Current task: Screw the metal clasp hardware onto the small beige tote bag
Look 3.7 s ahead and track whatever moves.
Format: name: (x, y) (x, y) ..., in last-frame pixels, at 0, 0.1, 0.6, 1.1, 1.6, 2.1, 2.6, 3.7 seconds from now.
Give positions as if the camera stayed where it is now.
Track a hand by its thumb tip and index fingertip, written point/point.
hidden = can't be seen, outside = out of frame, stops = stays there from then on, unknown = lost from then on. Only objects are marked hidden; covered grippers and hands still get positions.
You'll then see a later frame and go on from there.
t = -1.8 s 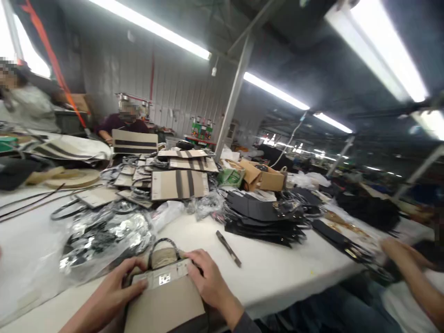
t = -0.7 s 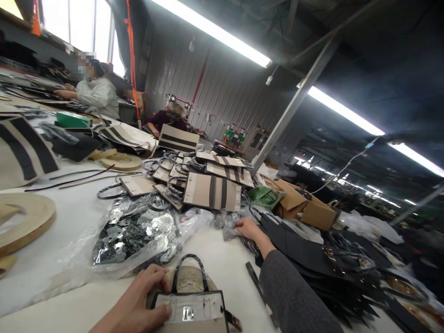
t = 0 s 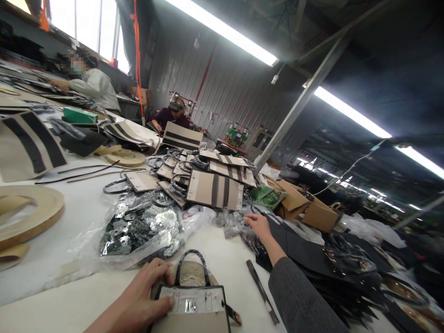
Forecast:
small beige tote bag: (191, 307) (192, 307) (191, 311) outside outside (192, 309) (198, 314) outside
black tab with metal clasp: hidden hidden hidden (196, 331) outside hidden hidden (156, 306)
left hand: (167, 304)/(168, 289) (167, 304)/(168, 289) (165, 305)/(168, 289) (172, 308)/(169, 296) (160, 313)/(168, 305) (172, 305)/(170, 297) (170, 315)/(168, 303) (160, 317)/(170, 305)
right hand: (246, 218)/(245, 218) (246, 218)/(244, 218) (246, 216)/(247, 218) (201, 323)/(197, 332) (193, 308)/(188, 301) (158, 327)/(166, 310) (155, 317)/(165, 304) (166, 324)/(159, 325)

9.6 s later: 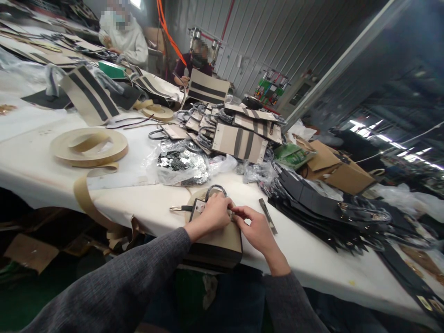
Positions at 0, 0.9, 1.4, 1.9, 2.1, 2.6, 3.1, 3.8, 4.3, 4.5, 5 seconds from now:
dark slim screwdriver: (268, 216) (268, 216) (268, 216) (269, 214) (269, 212) (245, 207) (245, 207) (245, 205) (244, 208) (244, 205) (244, 196)
right hand: (235, 216)/(231, 212) (233, 219)/(230, 214) (257, 200)/(259, 198) unknown

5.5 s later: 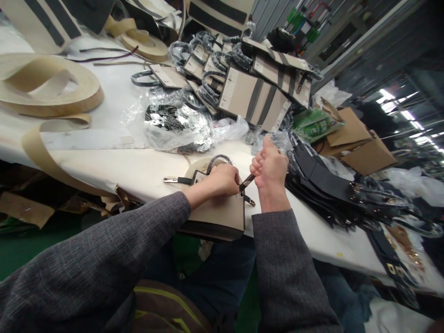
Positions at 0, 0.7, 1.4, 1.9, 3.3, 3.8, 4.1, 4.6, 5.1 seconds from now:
small beige tote bag: (217, 206) (217, 207) (215, 208) (214, 212) (203, 211) (205, 211) (204, 211) (202, 212) (199, 214)
dark slim screwdriver: (256, 173) (257, 184) (256, 182) (259, 186) (208, 175) (215, 173) (212, 176) (216, 174) (206, 176)
black tab with metal clasp: (178, 180) (178, 180) (178, 180) hidden (202, 182) (204, 181) (203, 181) stops
left hand: (232, 191)/(238, 187) (232, 192)/(238, 188) (233, 193)/(238, 188) (224, 174)/(233, 172) (197, 183)/(196, 183) (194, 183)/(196, 183) unknown
right hand: (268, 130)/(267, 157) (262, 153)/(257, 182) (265, 154)/(257, 184) (277, 154)/(263, 183) (228, 135)/(223, 174) (237, 127)/(232, 166) (229, 127)/(231, 161) (231, 126)/(231, 156) (223, 134)/(217, 172)

